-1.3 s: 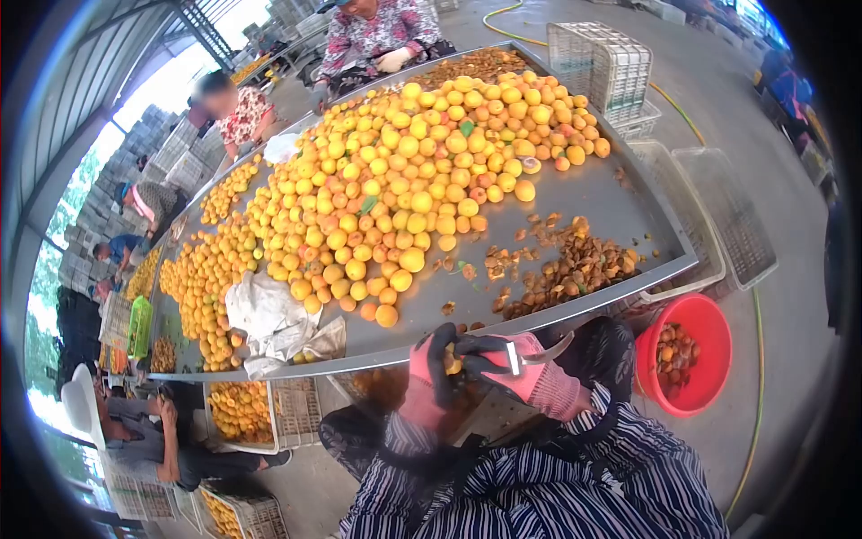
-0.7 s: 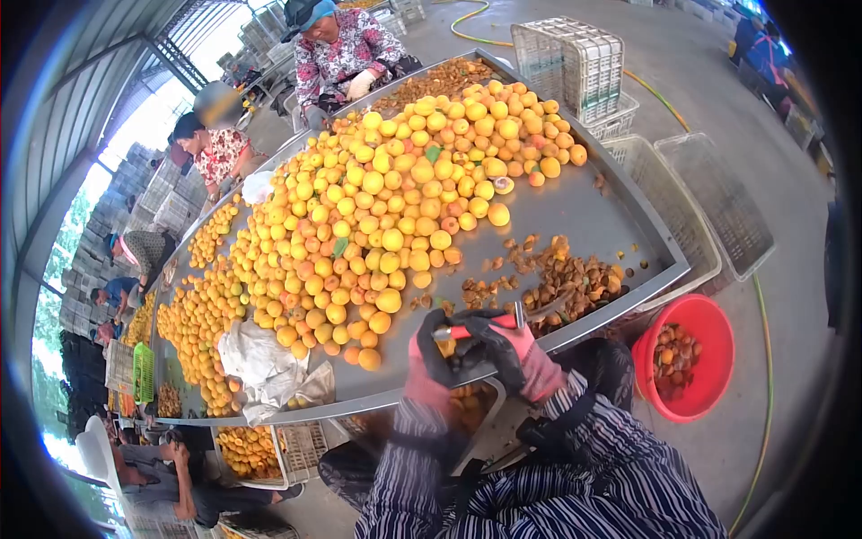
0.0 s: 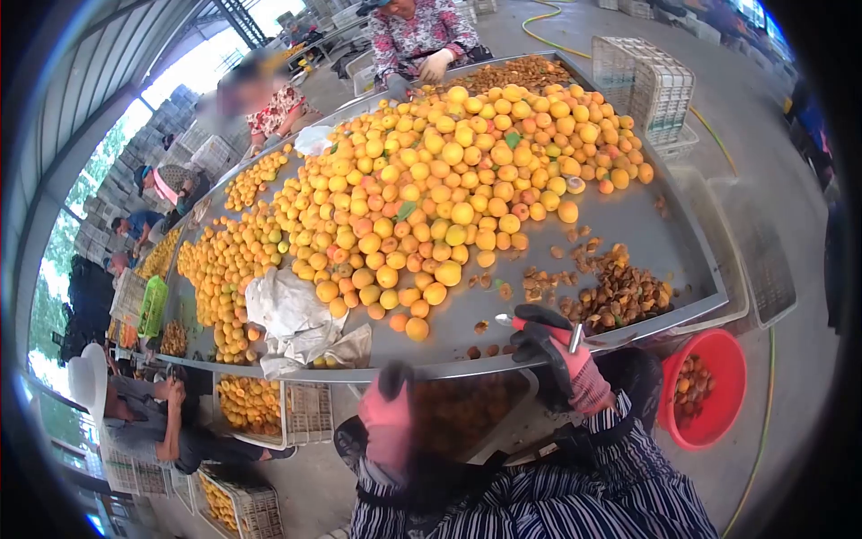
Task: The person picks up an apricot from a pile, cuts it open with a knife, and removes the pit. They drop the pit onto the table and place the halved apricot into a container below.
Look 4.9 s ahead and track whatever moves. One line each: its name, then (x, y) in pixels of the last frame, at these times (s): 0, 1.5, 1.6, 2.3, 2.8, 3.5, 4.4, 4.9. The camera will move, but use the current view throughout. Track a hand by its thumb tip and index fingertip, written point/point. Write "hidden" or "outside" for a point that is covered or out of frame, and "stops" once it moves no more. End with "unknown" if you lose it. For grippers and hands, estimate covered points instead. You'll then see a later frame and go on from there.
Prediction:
red-handled pitting knife: (559, 333) (435, 458) (438, 457) (435, 457) (436, 446) (438, 454) (436, 389) (440, 412)
orange apricot: (418, 327) (388, 444) (388, 445) (392, 434) (394, 433) (384, 429) (443, 439) (444, 435)
left hand: (405, 377)/(392, 367) (368, 454)/(394, 416) (369, 455)/(394, 418) (369, 436)/(398, 408) (368, 434)/(397, 408) (361, 429)/(390, 405) (452, 437)/(436, 414) (453, 469)/(442, 443)
right hand: (539, 326)/(523, 316) (448, 477)/(443, 460) (450, 476)/(445, 459) (449, 478)/(445, 460) (450, 470)/(451, 439) (452, 479)/(453, 447) (449, 417)/(452, 391) (451, 448)/(441, 418)

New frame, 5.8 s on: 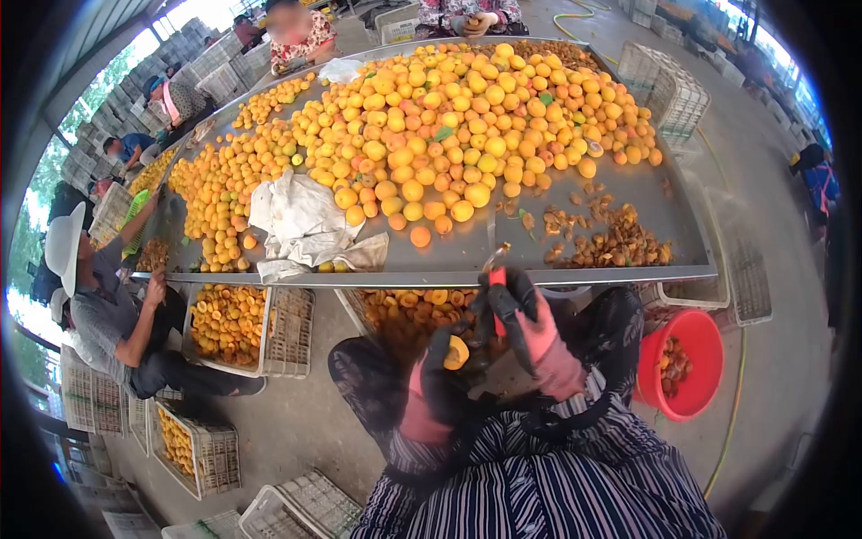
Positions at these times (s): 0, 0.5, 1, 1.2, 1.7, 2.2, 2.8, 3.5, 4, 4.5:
red-handled pitting knife: (497, 286) (536, 354) (534, 366) (539, 353) (548, 338) (579, 306) (585, 243) (455, 216) (478, 254) (538, 302)
orange apricot: (454, 353) (445, 354) (457, 355) (454, 352) (468, 352) (494, 312) (523, 253) hidden hidden hidden
yellow-orange apricot: (462, 210) (462, 210) (462, 210) (462, 210) (462, 210) (462, 210) (462, 210) (452, 198) (450, 265) (455, 321)
left hand: (441, 335)/(466, 328) (455, 343)/(454, 327) (475, 358)/(448, 322) (462, 350)/(455, 322) (471, 344)/(463, 322) (483, 289)/(501, 294) (513, 232)/(538, 241) (458, 333)/(463, 322) (441, 267)/(449, 248) (449, 319)/(469, 293)
right hand: (494, 304)/(494, 282) (501, 360)/(493, 338) (495, 378)/(496, 348) (493, 371)/(483, 346) (519, 360)/(502, 342) (560, 300)/(536, 297) (571, 239)/(560, 225) (466, 225)/(456, 197) (465, 276)/(465, 244) (548, 326)/(544, 294)

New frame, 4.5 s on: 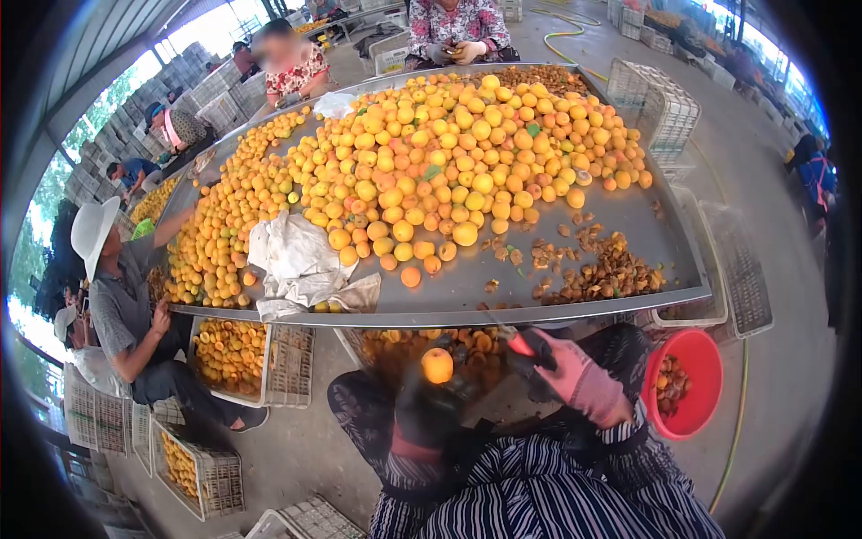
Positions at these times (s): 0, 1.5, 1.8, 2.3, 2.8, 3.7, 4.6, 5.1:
red-handled pitting knife: (519, 344) (484, 394) (479, 400) (472, 397) (473, 390) (465, 391) (468, 326) (470, 345)
yellow-orange apricot: (436, 365) (441, 377) (436, 378) (420, 369) (434, 367) (431, 370) (465, 377) (465, 386)
left hand: (428, 367)/(449, 339) (439, 390)/(440, 348) (438, 390)/(430, 345) (400, 366)/(432, 346) (406, 358)/(433, 341) (408, 364)/(432, 343) (465, 367)/(461, 350) (481, 403)/(468, 374)
right hand: (528, 367)/(524, 336) (498, 417)/(490, 399) (486, 421)/(482, 403) (485, 421)/(484, 394) (487, 417)/(490, 386) (477, 418)/(484, 390) (471, 359)/(482, 320) (460, 383)/(451, 363)

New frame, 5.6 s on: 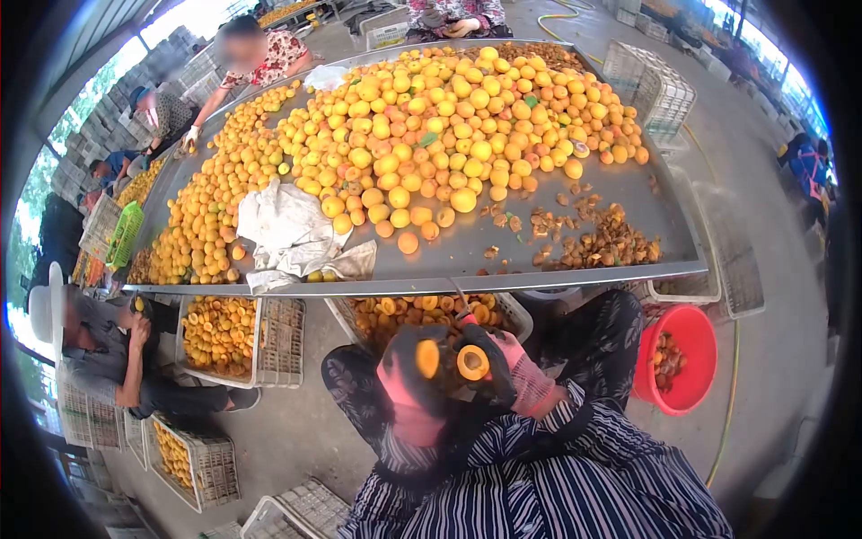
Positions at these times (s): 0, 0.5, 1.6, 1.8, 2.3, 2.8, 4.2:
red-handled pitting knife: (467, 317) (465, 288) (526, 317) (518, 353) (539, 338) (533, 345) (586, 226)
yellow-orange apricot: (471, 362) (419, 339) (456, 356) (434, 356) (438, 351) (448, 356) (519, 237)
left hand: (440, 349)/(428, 331) (397, 328)/(426, 311) (440, 340)/(458, 323) (427, 340)/(442, 323) (415, 332)/(442, 319) (466, 348)/(443, 320) (529, 220)/(526, 218)
right hand: (472, 343)/(459, 336) (468, 307)/(457, 295) (499, 323)/(492, 305) (487, 358)/(482, 333) (512, 352)/(496, 331) (496, 360)/(488, 336) (568, 226)/(553, 221)

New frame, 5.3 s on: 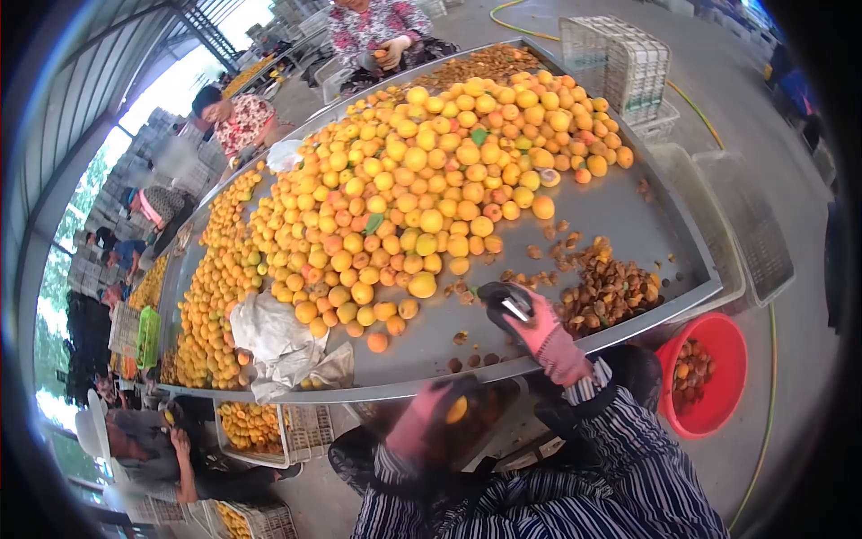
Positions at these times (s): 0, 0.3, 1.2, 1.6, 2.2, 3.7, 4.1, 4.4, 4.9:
red-handled pitting knife: (513, 307) (402, 318) (435, 461) (472, 462) (443, 482) (430, 475) (427, 477) (431, 469) (427, 461)
small orange apricot: (408, 309) (399, 304) (434, 441) (401, 452) (398, 462) (390, 451) (385, 450) (397, 448) (393, 449)
left hand: (454, 371)/(465, 370) (412, 414)/(405, 408) (418, 461)/(421, 427) (403, 475)/(394, 441) (364, 489)/(387, 449) (368, 471)/(381, 440) (366, 467)/(383, 437) (357, 461)/(384, 435) (355, 461)/(399, 438)
right hand: (494, 311)/(494, 289) (414, 328)/(399, 298) (432, 481)/(413, 446) (465, 483)/(461, 460) (451, 496)/(432, 473) (453, 494)/(441, 474) (447, 495)/(438, 471) (454, 488)/(440, 468) (444, 476)/(429, 454)

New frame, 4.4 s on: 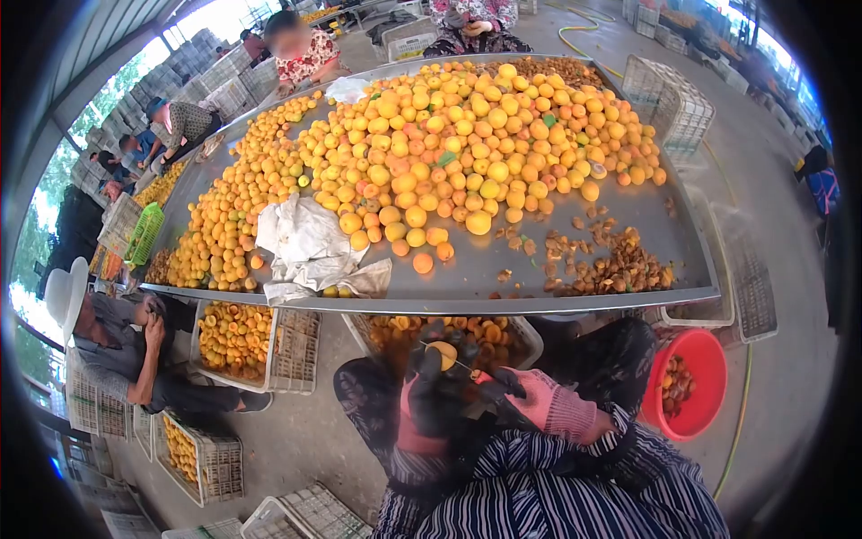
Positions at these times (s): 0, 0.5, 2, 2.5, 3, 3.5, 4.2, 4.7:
red-handled pitting knife: (481, 377) (467, 377) (463, 333) (482, 315) (513, 391) (530, 393) (555, 330) (578, 288)
small orange apricot: (442, 356) (439, 356) (473, 377) (425, 377) (438, 375) (443, 381) (494, 351) (517, 298)
left hand: (415, 350)/(443, 331) (416, 348)/(460, 335) (452, 375)/(447, 359) (403, 358)/(438, 350) (435, 367)/(437, 347) (440, 364)/(449, 350) (510, 364)/(517, 323) (525, 284)/(524, 269)
right hand: (502, 399)/(488, 379) (480, 396)/(470, 370) (480, 343)/(463, 345) (478, 330)/(474, 310) (480, 402)/(467, 379) (490, 407)/(477, 380) (528, 349)/(522, 328) (546, 295)/(547, 274)

